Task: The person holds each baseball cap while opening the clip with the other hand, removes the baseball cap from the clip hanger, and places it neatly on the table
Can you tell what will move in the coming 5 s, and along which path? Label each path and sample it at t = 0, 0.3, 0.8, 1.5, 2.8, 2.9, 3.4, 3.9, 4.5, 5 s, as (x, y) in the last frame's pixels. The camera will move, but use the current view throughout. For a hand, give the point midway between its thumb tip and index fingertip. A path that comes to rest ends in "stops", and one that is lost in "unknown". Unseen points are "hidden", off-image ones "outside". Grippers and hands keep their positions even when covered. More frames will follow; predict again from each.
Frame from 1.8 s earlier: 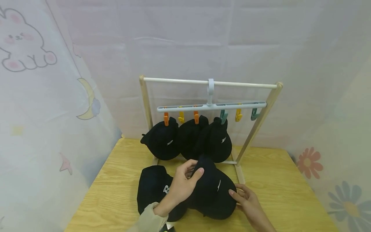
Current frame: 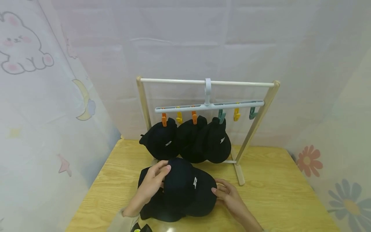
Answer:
black baseball cap with white logo: (188, 188) (185, 187) (179, 187) (173, 190) (172, 194) stops
left hand: (175, 165) (170, 165) (166, 166) (162, 169) (158, 175) (158, 175) (158, 174) (157, 170) (163, 164) (173, 158)
right hand: (216, 185) (212, 185) (205, 185) (200, 188) (198, 193) (198, 194) (201, 194) (208, 184) (217, 172) (224, 160)

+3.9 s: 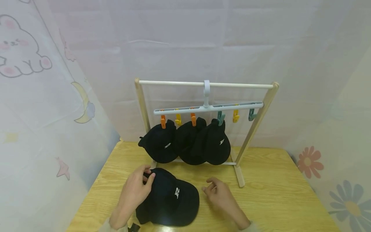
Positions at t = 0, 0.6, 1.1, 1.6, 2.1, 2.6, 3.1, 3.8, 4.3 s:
left hand: (156, 172) (162, 166) (172, 160) (181, 153) (186, 147) (190, 141) (196, 139) (206, 134) (210, 131)
right hand: (208, 187) (216, 174) (224, 162) (228, 151) (230, 141) (232, 130) (230, 125) (229, 118) (227, 114)

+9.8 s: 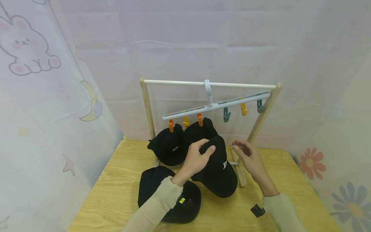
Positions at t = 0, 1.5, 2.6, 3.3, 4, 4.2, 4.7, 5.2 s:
black baseball cap with white letter: (216, 168) (218, 173) (214, 179) (206, 185) (197, 189) (195, 189) (190, 191) (187, 194)
left hand: (219, 147) (215, 151) (202, 161) (194, 170) (185, 172) (184, 172) (180, 174) (178, 177)
right hand: (239, 145) (242, 183) (238, 187) (231, 189) (224, 192) (221, 192) (216, 194) (213, 195)

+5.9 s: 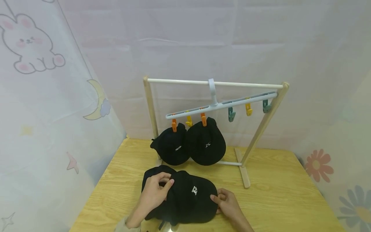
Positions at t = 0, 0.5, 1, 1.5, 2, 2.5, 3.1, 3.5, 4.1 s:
left hand: (177, 180) (176, 181) (174, 175) (175, 168) (178, 155) (178, 149) (179, 145) (181, 141) (186, 138)
right hand: (215, 198) (217, 200) (219, 192) (219, 177) (221, 158) (221, 148) (222, 138) (221, 133) (218, 126)

